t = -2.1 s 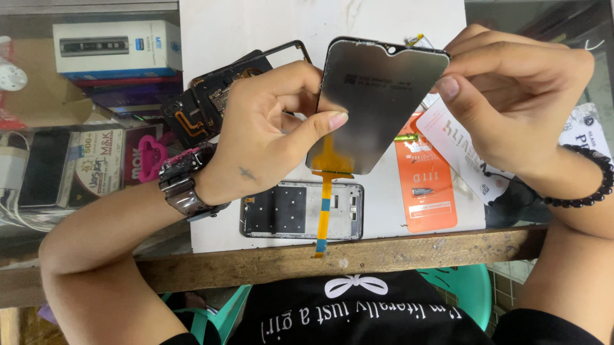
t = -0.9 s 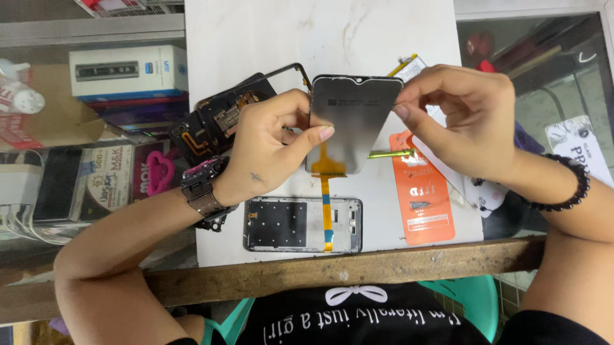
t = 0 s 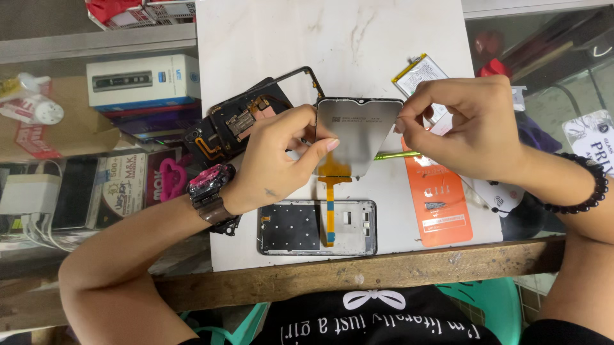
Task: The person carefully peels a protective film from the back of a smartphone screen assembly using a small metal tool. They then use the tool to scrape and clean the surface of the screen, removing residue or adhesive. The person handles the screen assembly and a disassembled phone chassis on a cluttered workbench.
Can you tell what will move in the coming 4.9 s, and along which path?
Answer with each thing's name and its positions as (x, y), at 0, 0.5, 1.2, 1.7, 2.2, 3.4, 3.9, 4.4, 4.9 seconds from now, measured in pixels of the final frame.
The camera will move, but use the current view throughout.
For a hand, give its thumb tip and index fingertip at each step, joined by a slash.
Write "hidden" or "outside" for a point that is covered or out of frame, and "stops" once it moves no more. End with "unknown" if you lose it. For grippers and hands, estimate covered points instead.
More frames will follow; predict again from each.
phone screen assembly with orange flex cable: (356, 137) (360, 135) (353, 132) (353, 137) (352, 137) (376, 158) (375, 156) (377, 151) (349, 172)
left hand: (333, 142)/(320, 142) (336, 145)/(324, 138) (332, 139)/(319, 138) (333, 141)/(312, 142) (331, 143)/(313, 141) (351, 184)/(364, 161) (348, 177)/(356, 161) (349, 166)/(353, 158) (313, 164)/(311, 167)
right hand: (407, 121)/(406, 119) (403, 110)/(419, 114) (410, 108)/(410, 105) (405, 114)/(403, 108) (403, 119)/(400, 112) (377, 172)/(379, 162) (376, 169)/(379, 162) (379, 163)/(380, 154) (383, 164)/(385, 153)

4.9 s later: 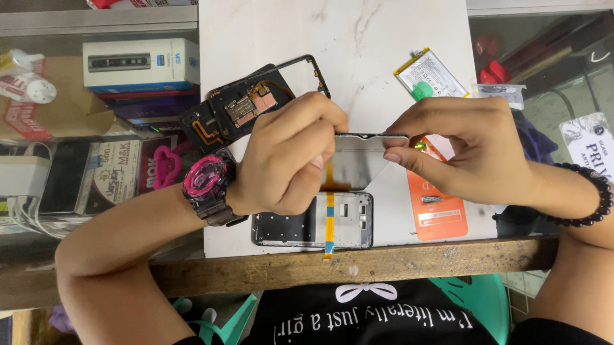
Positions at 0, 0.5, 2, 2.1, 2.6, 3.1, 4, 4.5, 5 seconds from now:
phone screen assembly with orange flex cable: (357, 161) (350, 158) (332, 145) (332, 146) (335, 148) (333, 146) (342, 160) (333, 144) (338, 149)
left hand: (321, 151)/(318, 154) (328, 165)/(325, 141) (304, 174)/(292, 169) (305, 175)/(292, 170) (306, 174)/(288, 173) (303, 175)/(290, 172) (311, 183)/(296, 183) (305, 176)/(300, 174) (296, 163)/(284, 138)
right hand: (392, 155)/(394, 143) (384, 148)/(385, 129) (367, 155)/(365, 151) (368, 157)/(366, 155) (368, 157)/(365, 154) (363, 159)/(366, 150) (369, 156)/(375, 153) (367, 149)/(375, 139) (363, 159)/(362, 155)

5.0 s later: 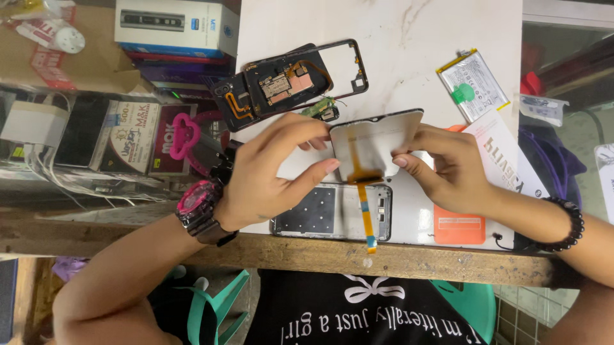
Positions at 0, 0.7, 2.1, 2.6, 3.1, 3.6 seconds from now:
phone screen assembly with orange flex cable: (372, 146) (376, 154) (381, 146) (383, 141) (395, 124) (389, 125)
left hand: (334, 165)/(326, 137) (354, 132)/(345, 125) (341, 120)/(354, 117) (370, 106)/(357, 107) (371, 67)/(361, 65) (369, 40)/(372, 10)
right hand: (399, 160)/(399, 155) (397, 170)/(404, 166) (401, 160)/(405, 158) (404, 155)/(410, 154) (410, 148)/(420, 146) (410, 147)/(424, 148)

